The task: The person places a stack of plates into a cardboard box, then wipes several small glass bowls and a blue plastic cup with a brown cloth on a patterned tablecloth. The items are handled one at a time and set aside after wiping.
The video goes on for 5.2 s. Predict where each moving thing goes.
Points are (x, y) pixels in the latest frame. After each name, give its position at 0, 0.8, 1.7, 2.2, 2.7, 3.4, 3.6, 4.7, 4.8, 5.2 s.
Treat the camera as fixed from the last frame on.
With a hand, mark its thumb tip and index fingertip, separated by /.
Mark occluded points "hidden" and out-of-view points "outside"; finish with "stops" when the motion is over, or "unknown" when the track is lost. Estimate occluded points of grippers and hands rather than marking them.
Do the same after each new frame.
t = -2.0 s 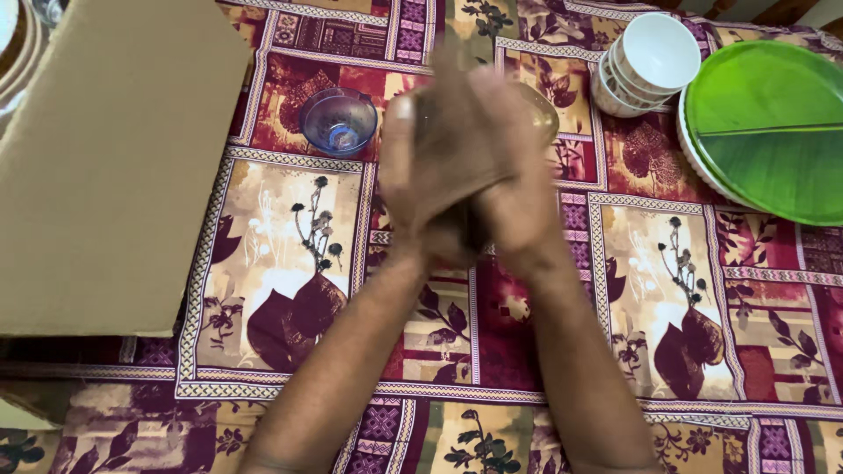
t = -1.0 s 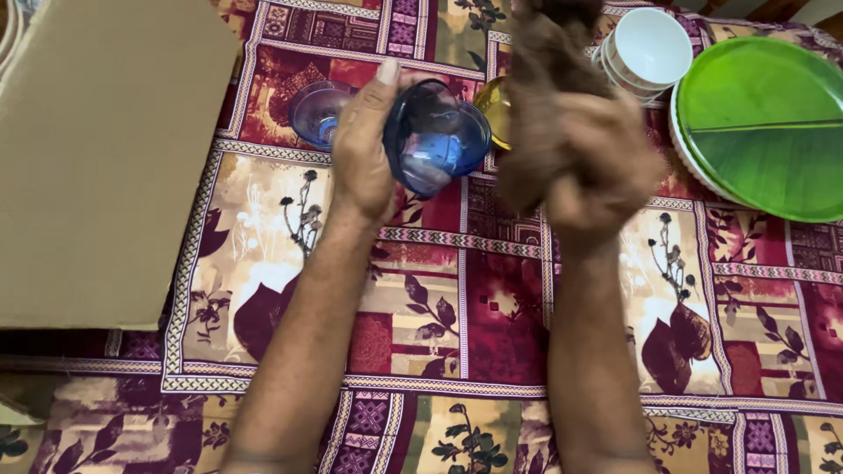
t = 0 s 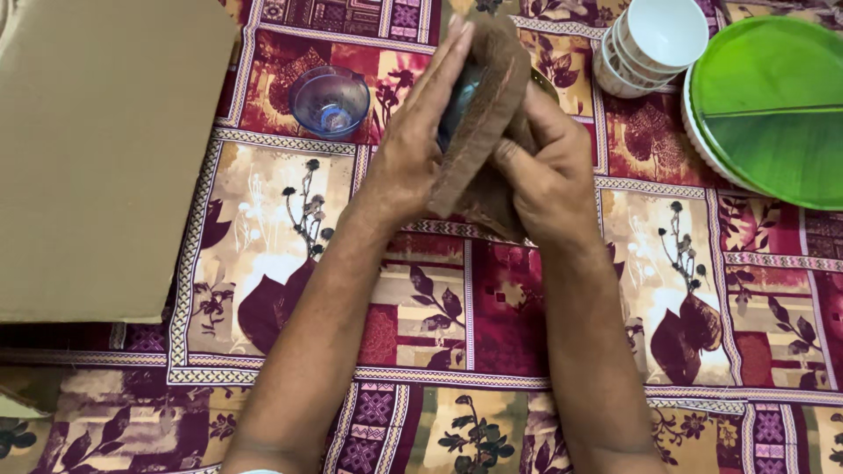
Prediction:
brown cloth: (487, 118) (527, 122) (509, 138) (555, 224) (528, 146) (542, 165) (599, 128) (460, 181) (481, 174) (570, 107)
small blue translucent bowl: (461, 103) (453, 105) (500, 115) (557, 144) (503, 142) (463, 116) (455, 101) (412, 95) (424, 99) (424, 99)
left hand: (513, 154)/(459, 29) (454, 150)/(453, 54) (491, 190)/(473, 76) (521, 207)/(544, 136) (501, 189)/(501, 101) (418, 85)/(425, 76) (396, 78)/(414, 86) (402, 85)/(353, 80) (396, 90)/(361, 114) (353, 122)/(321, 127)
right hand: (486, 132)/(478, 84) (563, 170)/(556, 106) (518, 140)/(529, 73) (506, 132)/(542, 58) (500, 122)/(529, 94) (540, 139)/(538, 137) (611, 92)/(592, 99) (446, 161)/(448, 138) (465, 158)/(464, 139) (589, 94)/(574, 83)

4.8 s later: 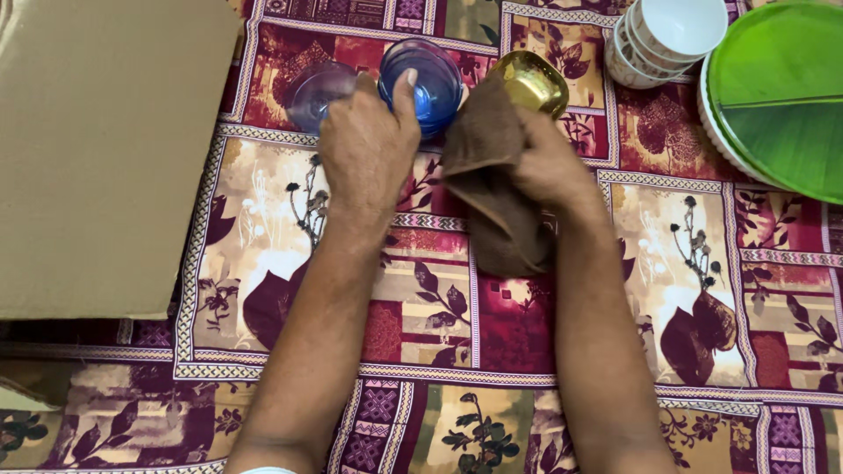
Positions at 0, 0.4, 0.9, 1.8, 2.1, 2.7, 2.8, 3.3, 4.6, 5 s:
brown cloth: (490, 165) (583, 94) (637, 83) (489, 111) (642, 106) (585, 119) (622, 133) (497, 140) (470, 126) (465, 159)
small blue translucent bowl: (320, 99) (333, 93) (298, 46) (497, 32) (597, 147) (535, 106) (558, 113) (510, 60) (450, 99) (421, 120)
left hand: (403, 80)/(368, 105) (360, 113)/(329, 119) (329, 64)/(322, 70) (461, 111)/(494, 95) (551, 165)/(569, 159) (529, 157)/(544, 150) (516, 143)/(539, 131) (507, 138)/(515, 129) (425, 92)/(452, 88) (399, 69)/(449, 81)
right hand: (474, 148)/(473, 129) (603, 80)/(587, 69) (693, 80)/(659, 50) (519, 137)/(512, 99) (604, 106)/(594, 64) (596, 98)/(592, 41) (592, 90)/(587, 32) (515, 112)/(518, 86) (450, 164)/(447, 126) (444, 201)/(440, 167)

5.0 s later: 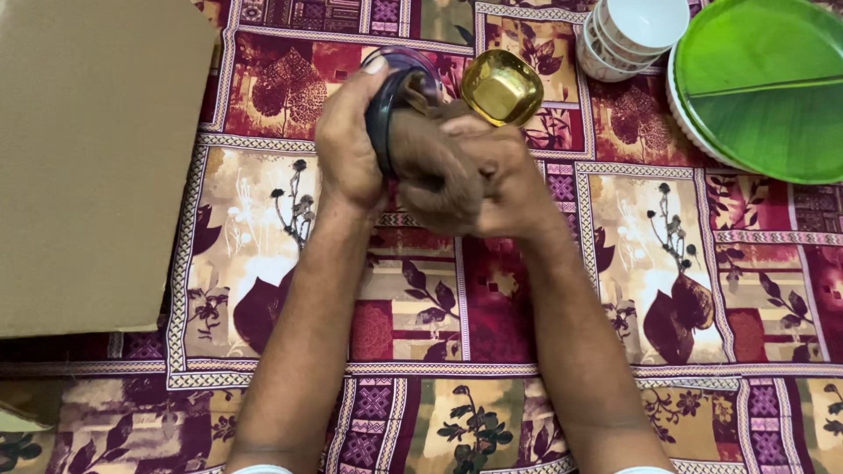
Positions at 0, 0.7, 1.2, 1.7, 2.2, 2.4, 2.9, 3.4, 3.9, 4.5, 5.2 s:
brown cloth: (437, 158) (442, 109) (435, 151) (405, 125) (420, 131) (406, 150) (442, 89) (444, 78) (610, 131) (615, 171) (613, 166)
small blue translucent bowl: (391, 121) (404, 116) (398, 125) (362, 106) (378, 103) (380, 85) (394, 73) (388, 80) (393, 80) (288, 54) (302, 63)
stack of blue translucent bowls: (408, 66) (408, 66) (408, 66) (408, 66) (408, 66) (408, 66) (408, 66) (408, 66) (408, 66) (294, 68) (305, 79)
small golden bowl: (502, 88) (502, 88) (502, 88) (502, 88) (502, 88) (502, 88) (502, 88) (502, 88) (502, 88) (502, 88) (531, 92)
left hand: (366, 72)/(417, 82) (379, 79)/(419, 70) (375, 76)/(416, 73) (339, 70)/(385, 59) (367, 67)/(396, 60) (360, 70)/(370, 49) (355, 53)/(371, 29) (348, 70)/(350, 56) (435, 126)/(334, 26) (344, 92)/(222, 38) (433, 90)/(403, 68)
right hand: (420, 201)/(413, 167) (388, 167)/(421, 67) (429, 183)/(437, 189) (409, 156)/(384, 99) (412, 172)/(429, 72) (386, 180)/(379, 111) (418, 136)/(427, 112) (422, 118)/(423, 95) (616, 115)/(616, 95) (540, 124)/(564, 72) (564, 71)/(559, 65)

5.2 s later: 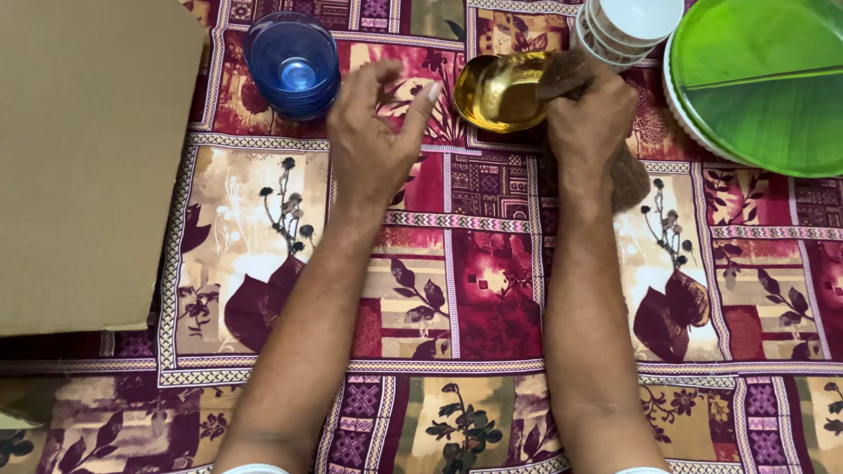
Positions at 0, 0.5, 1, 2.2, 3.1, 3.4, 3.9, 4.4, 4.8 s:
brown cloth: (613, 165) (519, 108) (415, 111) (403, 94) (405, 112) (476, 91) (424, 92) (457, 94) (519, 90)
small golden bowl: (519, 88) (409, 102) hidden (372, 129) (383, 22) (386, 27) (392, 37) (400, 51) (404, 46)
left hand: (431, 87)/(401, 65) (398, 91)/(444, 70) (358, 91)/(408, 63) (346, 93)/(389, 56) (326, 70)/(407, 45) (411, 101)/(484, 85) (355, 98)/(446, 71) (391, 104)/(461, 73) (462, 145)/(500, 130)
right hand: (563, 68)/(558, 62) (516, 63)/(519, 64) (396, 135)/(436, 52) (407, 139)/(407, 82) (383, 220)/(380, 81) (460, 104)/(476, 39) (412, 121)/(421, 68) (465, 96)/(468, 70) (518, 81)/(521, 57)

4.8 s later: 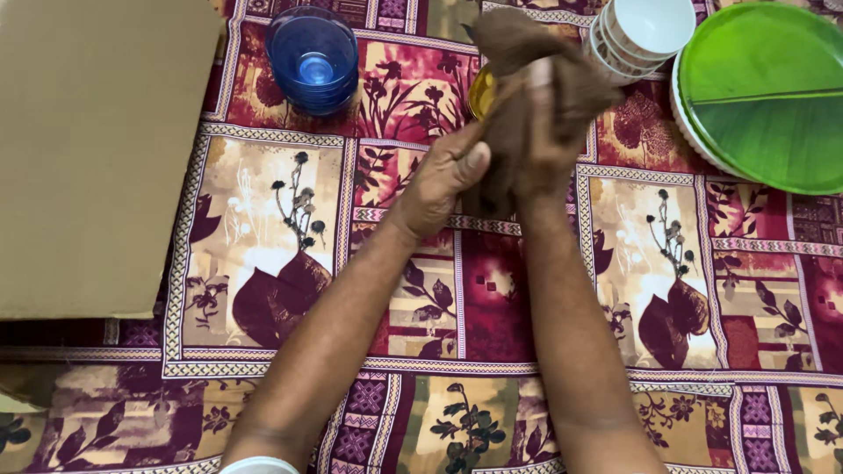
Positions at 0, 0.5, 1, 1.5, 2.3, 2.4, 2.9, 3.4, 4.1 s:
brown cloth: (533, 92) (471, 97) (529, 94) (453, 112) (446, 117) (440, 122) (560, 118) (526, 114) (460, 94)
small golden bowl: (438, 41) (432, 38) (480, 84) (425, 37) (428, 35) (438, 41) (495, 112) (449, 89) hidden
left hand: (475, 145)/(512, 131) (393, 81)/(451, 77) (445, 112)/(495, 108) (396, 88)/(445, 83) (397, 86)/(438, 72) (395, 90)/(436, 85) (450, 95)/(480, 91) (409, 79)/(458, 53) (408, 90)/(454, 71)
right hand: (534, 84)/(536, 60) (460, 106)/(448, 87) (543, 84)/(549, 44) (437, 122)/(418, 98) (451, 109)/(422, 112) (425, 120)/(410, 118) (575, 76)/(544, 72) (545, 72)/(532, 61) (434, 124)/(431, 97)

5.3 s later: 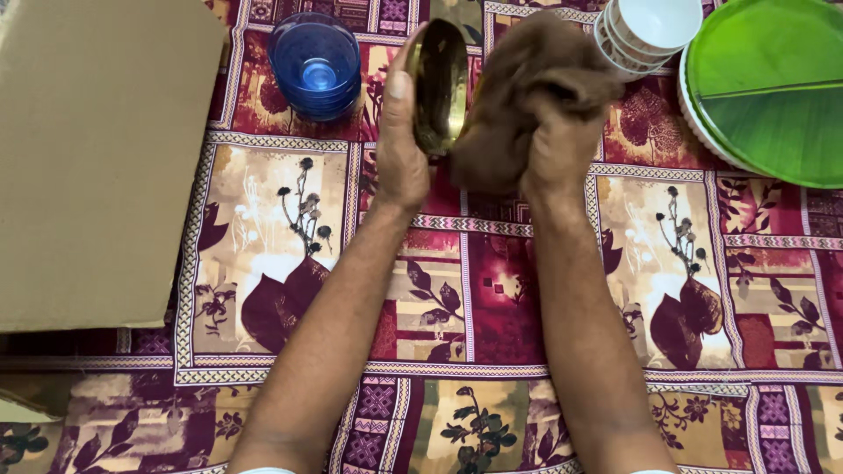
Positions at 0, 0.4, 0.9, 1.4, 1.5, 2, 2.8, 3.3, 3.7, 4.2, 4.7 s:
brown cloth: (527, 92) (442, 101) (555, 92) (456, 101) (450, 95) (472, 114) (592, 173) (636, 177) (636, 177) (636, 177) (629, 61)
small golden bowl: (439, 87) (431, 92) (424, 97) (416, 93) (415, 93) (428, 104) (431, 125) (434, 120) (434, 120) (434, 120) hidden
small golden bowl: (518, 102) (518, 102) (518, 102) (518, 102) (518, 102) (518, 102) (518, 102) (512, 90) (514, 102) (391, 85) (423, 101)
left hand: (395, 84)/(421, 39) (391, 81)/(447, 57) (380, 79)/(437, 60) (401, 78)/(444, 65) (399, 80)/(441, 63) (393, 76)/(443, 82) (405, 94)/(425, 105) (434, 101)/(389, 70) (457, 95)/(424, 56) (324, 74)/(389, 21) (355, 65)/(441, 48)
right hand: (518, 96)/(513, 71) (444, 142)/(429, 104) (619, 87)/(615, 52) (432, 145)/(463, 49) (439, 131)/(451, 52) (442, 160)/(460, 107) (575, 166)/(595, 129) (505, 132)/(505, 105) (515, 104)/(531, 79) (533, 204)/(543, 84) (609, 64)/(662, 37)

